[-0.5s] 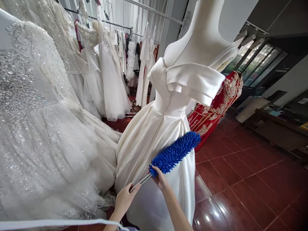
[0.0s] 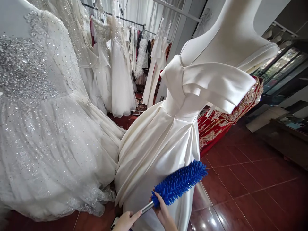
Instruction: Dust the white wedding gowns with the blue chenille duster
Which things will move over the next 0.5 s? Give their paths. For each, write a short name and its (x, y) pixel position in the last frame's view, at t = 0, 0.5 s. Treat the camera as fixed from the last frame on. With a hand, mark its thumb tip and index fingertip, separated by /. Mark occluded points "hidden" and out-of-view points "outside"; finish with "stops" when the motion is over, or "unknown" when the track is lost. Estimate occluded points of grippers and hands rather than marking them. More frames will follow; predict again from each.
blue chenille duster: (174, 187) (179, 200)
left hand: (142, 209)/(134, 223) (145, 230)/outside
right hand: (155, 194)/(155, 191) (163, 203)/(163, 199)

